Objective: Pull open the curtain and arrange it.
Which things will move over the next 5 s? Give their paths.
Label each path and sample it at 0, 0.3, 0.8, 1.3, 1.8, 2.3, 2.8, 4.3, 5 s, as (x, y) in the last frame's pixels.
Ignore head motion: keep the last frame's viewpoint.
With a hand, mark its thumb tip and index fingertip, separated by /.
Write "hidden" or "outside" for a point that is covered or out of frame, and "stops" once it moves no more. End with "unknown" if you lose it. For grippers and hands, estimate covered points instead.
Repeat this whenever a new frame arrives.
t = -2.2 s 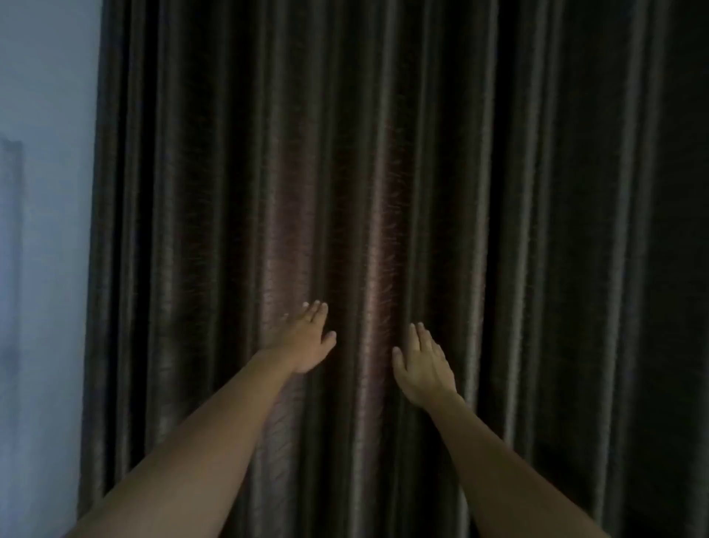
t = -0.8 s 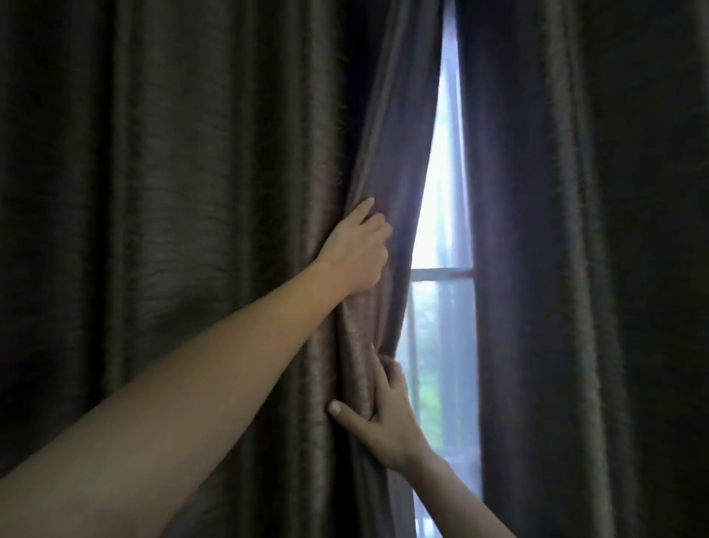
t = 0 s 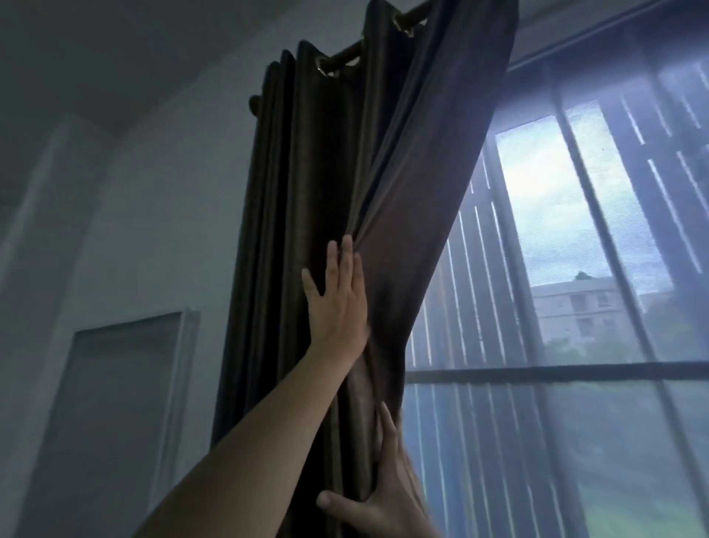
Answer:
brown curtain panel: (343, 266) (299, 266) (257, 298) (253, 330) (299, 462) outside hidden hidden hidden
left hand: (369, 315)/(352, 248) (310, 323)/(284, 258) (262, 327)/(232, 316) (262, 351)/(242, 328) (339, 384)/(275, 321) outside/(702, 305) outside unknown
right hand: (314, 502)/(386, 392) (233, 481)/(312, 384) (173, 474)/(251, 390) (175, 507)/(263, 417) outside/(356, 485) outside unknown

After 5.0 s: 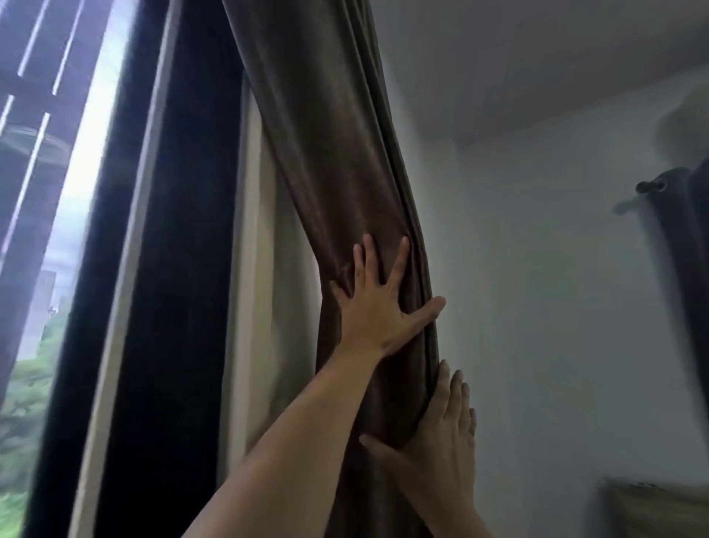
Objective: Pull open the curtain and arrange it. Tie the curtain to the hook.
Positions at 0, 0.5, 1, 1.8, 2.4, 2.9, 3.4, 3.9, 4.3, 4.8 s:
brown curtain panel: (366, 233) (423, 328) (485, 362) (427, 507) outside outside outside outside outside outside
left hand: (442, 298)/(404, 236) (446, 303)/(414, 252) (435, 346)/(373, 273) (442, 537)/(345, 512) (445, 519)/(364, 517) outside/(368, 537) outside outside outside outside
right hand: (359, 422)/(465, 364) (395, 403)/(460, 350) (443, 490)/(425, 382) outside outside outside outside outside outside unknown

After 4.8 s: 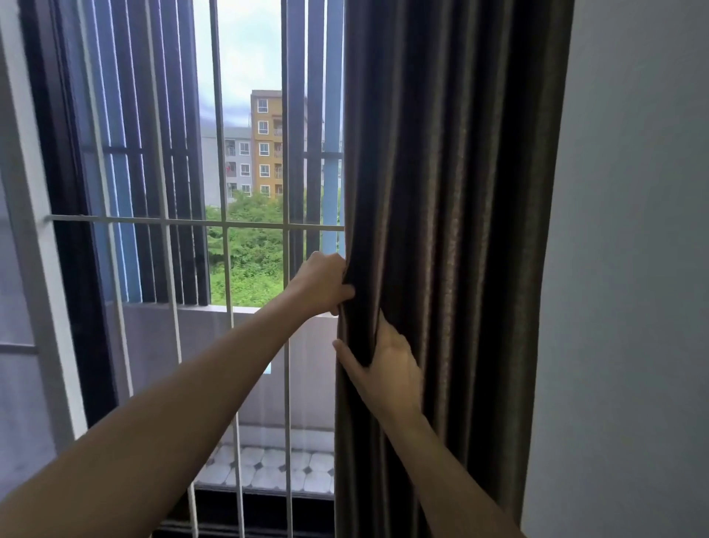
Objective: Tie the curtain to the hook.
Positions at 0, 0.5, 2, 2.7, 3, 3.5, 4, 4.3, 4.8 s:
brown curtain panel: (443, 266) (437, 269) (448, 271) (443, 275) (450, 274) (447, 270) (446, 283) (456, 281) (447, 282)
left hand: (343, 287)/(342, 294) (385, 283)/(372, 285) (398, 296)/(390, 289) (385, 292)/(378, 291) (397, 294)/(389, 291) (395, 297)/(391, 292) (390, 296)/(387, 291) (426, 300)/(417, 283) (402, 305)/(405, 307)
right hand: (337, 340)/(376, 303) (349, 372)/(358, 346) (373, 375)/(371, 332) (399, 358)/(398, 317) (391, 373)/(384, 334) (417, 322)/(438, 287) (410, 356)/(409, 317) (397, 379)/(393, 333) (473, 320)/(504, 269)

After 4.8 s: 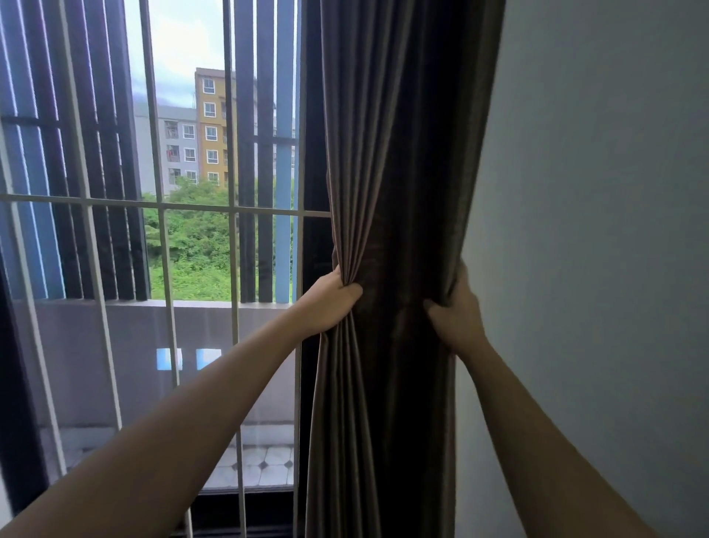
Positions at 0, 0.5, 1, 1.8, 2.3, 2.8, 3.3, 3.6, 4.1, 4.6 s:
brown curtain panel: (399, 266) (372, 257) (372, 256) (348, 240) (364, 248) (375, 250) (386, 252) (383, 246) (394, 261) (460, 302)
left hand: (355, 289)/(358, 291) (363, 289)/(366, 284) (374, 294)/(371, 275) (327, 302)/(333, 285) (341, 299)/(348, 290) (358, 292)/(345, 295) (368, 293)/(359, 284) (365, 290)/(359, 284) (385, 293)/(379, 289) (398, 349)/(395, 353)
right hand: (423, 302)/(452, 253) (366, 363)/(354, 322) (333, 389)/(336, 344) (388, 258)/(351, 269) (405, 260)/(365, 270) (414, 264)/(385, 272) (404, 275)/(376, 279) (394, 316)/(373, 319) (346, 353)/(370, 314) (442, 361)/(443, 335)

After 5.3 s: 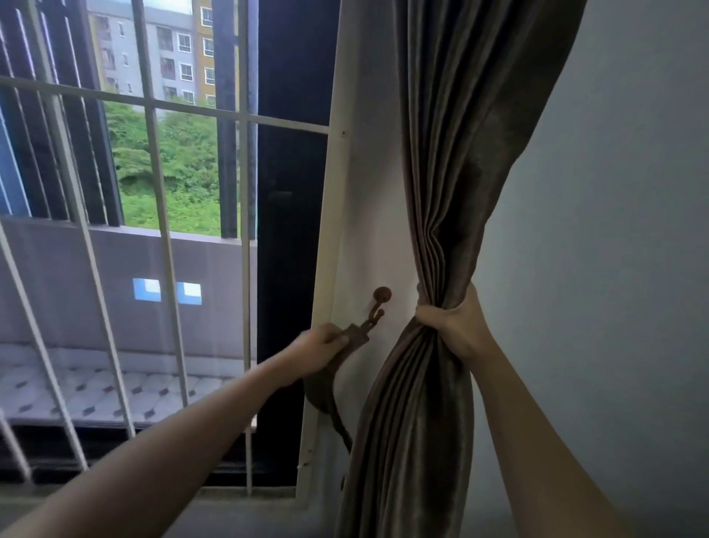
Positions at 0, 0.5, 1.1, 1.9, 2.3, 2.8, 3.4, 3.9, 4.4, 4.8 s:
brown curtain panel: (446, 261) (396, 239) (333, 244) (320, 248) (329, 253) (329, 265) (327, 283) (343, 282) (342, 286) (350, 292)
brown fabric tieback strap: (321, 388) (168, 293) (182, 425) (279, 353) (304, 338) (311, 357) (311, 352) (305, 327) (283, 346) (295, 343)
left hand: (349, 339)/(346, 346) (287, 268)/(254, 279) (298, 335)/(299, 360) (363, 317)/(363, 340) (381, 324)/(332, 308) (350, 294)/(291, 286) (343, 297)/(307, 292) (367, 317)/(331, 290) (319, 338)/(332, 321) (335, 324)/(329, 295)
right hand: (411, 316)/(414, 287) (361, 310)/(372, 283) (296, 291)/(326, 254) (288, 214)/(300, 210) (297, 209)/(310, 205) (300, 212)/(311, 209) (358, 329)/(351, 319) (368, 292)/(361, 287) (341, 323)/(345, 283) (331, 332)/(346, 280)

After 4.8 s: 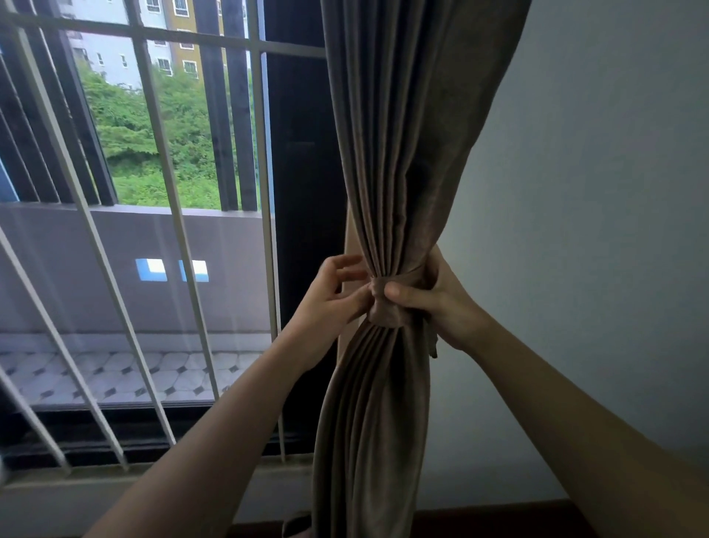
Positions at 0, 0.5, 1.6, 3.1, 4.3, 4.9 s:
brown curtain panel: (395, 250) (393, 244) (385, 235) (375, 230) (370, 227) (355, 217)
brown fabric tieback strap: (390, 305) (382, 303) (349, 289) (365, 302) (389, 283) (379, 277)
left hand: (379, 287)/(365, 256) (375, 283)/(377, 244) (342, 274)/(325, 277) (357, 288)/(362, 280) (398, 289)/(354, 268) (368, 272)/(340, 262)
right hand: (382, 295)/(386, 237) (364, 276)/(389, 231) (358, 277)/(381, 242) (388, 267)/(373, 272) (396, 271)/(389, 277) (409, 282)/(420, 268)

